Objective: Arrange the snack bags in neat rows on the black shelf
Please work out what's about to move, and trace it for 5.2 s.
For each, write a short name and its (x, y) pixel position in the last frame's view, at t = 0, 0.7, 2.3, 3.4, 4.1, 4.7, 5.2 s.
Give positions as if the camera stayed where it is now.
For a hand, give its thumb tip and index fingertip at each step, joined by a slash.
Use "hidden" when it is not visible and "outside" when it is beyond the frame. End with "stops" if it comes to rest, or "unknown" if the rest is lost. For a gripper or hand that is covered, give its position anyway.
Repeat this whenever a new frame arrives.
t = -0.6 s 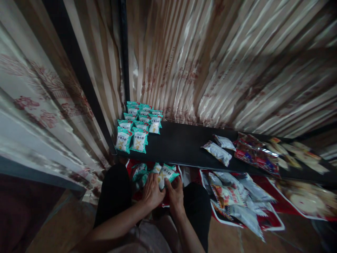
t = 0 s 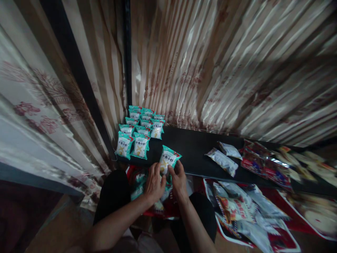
teal and white snack bag: (168, 160) (161, 134) (157, 133) stops
teal and white snack bag: hidden hidden (171, 179) (170, 185) (169, 173) (159, 146) (156, 145)
left hand: (162, 176)/(161, 164) (160, 155)/(159, 143) (164, 185)/(169, 180) (163, 182)/(166, 179) (161, 166)/(163, 159) (153, 165)/(156, 154) (151, 165)/(155, 153)
right hand: (170, 165)/(175, 158) (163, 139)/(167, 132) (176, 183)/(177, 181) (169, 189)/(174, 183) (168, 178)/(170, 172) (158, 151)/(161, 147) (156, 150)/(159, 144)

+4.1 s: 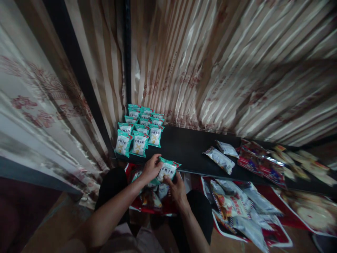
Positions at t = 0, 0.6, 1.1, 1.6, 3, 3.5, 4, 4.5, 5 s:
teal and white snack bag: (167, 170) (158, 144) (155, 144) (154, 144) (155, 141) stops
teal and white snack bag: hidden hidden hidden hidden (162, 175) (165, 175) (162, 186) (164, 164) (160, 150)
left hand: (160, 164)/(162, 156) (152, 163)/(155, 152) (150, 163)/(154, 151) (150, 164)/(155, 152) (158, 179)/(158, 172) (160, 175)/(160, 173) (151, 185)/(153, 184) (147, 178)/(146, 167) (149, 167)/(150, 155)
right hand: (166, 175)/(169, 170) (157, 149)/(160, 145) (155, 148)/(158, 143) (155, 149)/(158, 144) (164, 180)/(161, 178) (166, 177)/(163, 177) (165, 188)/(160, 186) (163, 169)/(166, 163) (159, 154)/(163, 147)

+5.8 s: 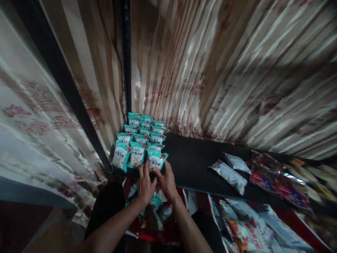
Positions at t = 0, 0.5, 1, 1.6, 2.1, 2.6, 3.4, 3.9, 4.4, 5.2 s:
left hand: (153, 176)/(148, 162) (153, 172)/(149, 166) (154, 171)/(150, 166) (154, 171)/(150, 166) (154, 171)/(150, 165) (154, 170)/(149, 165) (141, 175)/(140, 166) (139, 173)/(138, 165) (140, 173)/(141, 166) (139, 180)/(144, 174)
right hand: (155, 169)/(159, 160) (168, 140)/(169, 138) (162, 130)/(164, 130) (161, 137)/(161, 137) (169, 138)/(168, 138) (163, 143)/(163, 144) (156, 166)/(159, 159) (152, 166)/(158, 161) (153, 165)/(159, 161) (151, 170)/(160, 161)

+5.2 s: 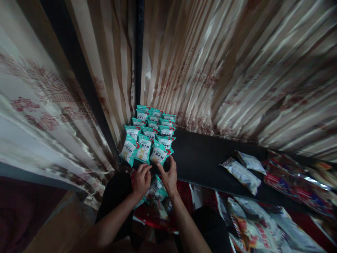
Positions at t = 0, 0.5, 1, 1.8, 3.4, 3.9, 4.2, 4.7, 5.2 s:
teal and white snack bag: hidden (153, 184) (158, 188) (188, 161) hidden (180, 129) stops
teal and white snack bag: hidden hidden hidden hidden hidden hidden (153, 182) (159, 186) (177, 200)
left hand: (148, 172)/(152, 167) (147, 195)/(148, 186) (152, 197)/(150, 188) (186, 169)/(182, 160) unknown
right hand: (160, 163)/(169, 156) (163, 190)/(164, 187) (161, 197)/(163, 194) (195, 170)/(197, 165) unknown

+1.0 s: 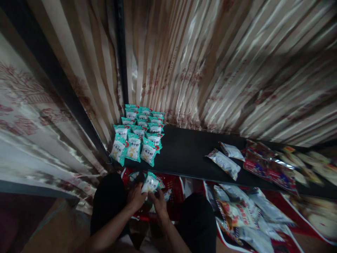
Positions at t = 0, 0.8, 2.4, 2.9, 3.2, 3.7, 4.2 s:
teal and white snack bag: (151, 184) (177, 155) hidden (169, 126) stops
teal and white snack bag: hidden hidden hidden hidden (146, 179) (151, 182) (167, 192)
left hand: (145, 193)/(143, 184) (174, 163)/(170, 155) unknown
right hand: (152, 192)/(155, 188) (182, 163)/(185, 158) unknown

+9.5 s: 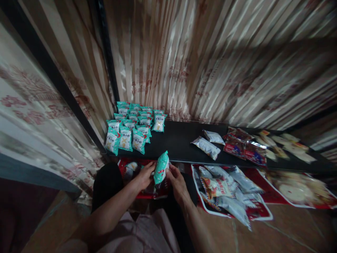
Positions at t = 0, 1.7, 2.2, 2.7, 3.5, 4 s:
teal and white snack bag: (161, 169) (160, 127) stops
left hand: (159, 164)/(159, 164) (159, 144)/(159, 135) (158, 144)/(159, 133) (159, 144)/(159, 133) (140, 173)/(145, 169) (136, 166)/(137, 164)
right hand: (167, 169)/(167, 166) (159, 129)/(163, 126) (166, 125)/(162, 124) (171, 119)/(164, 119) unknown

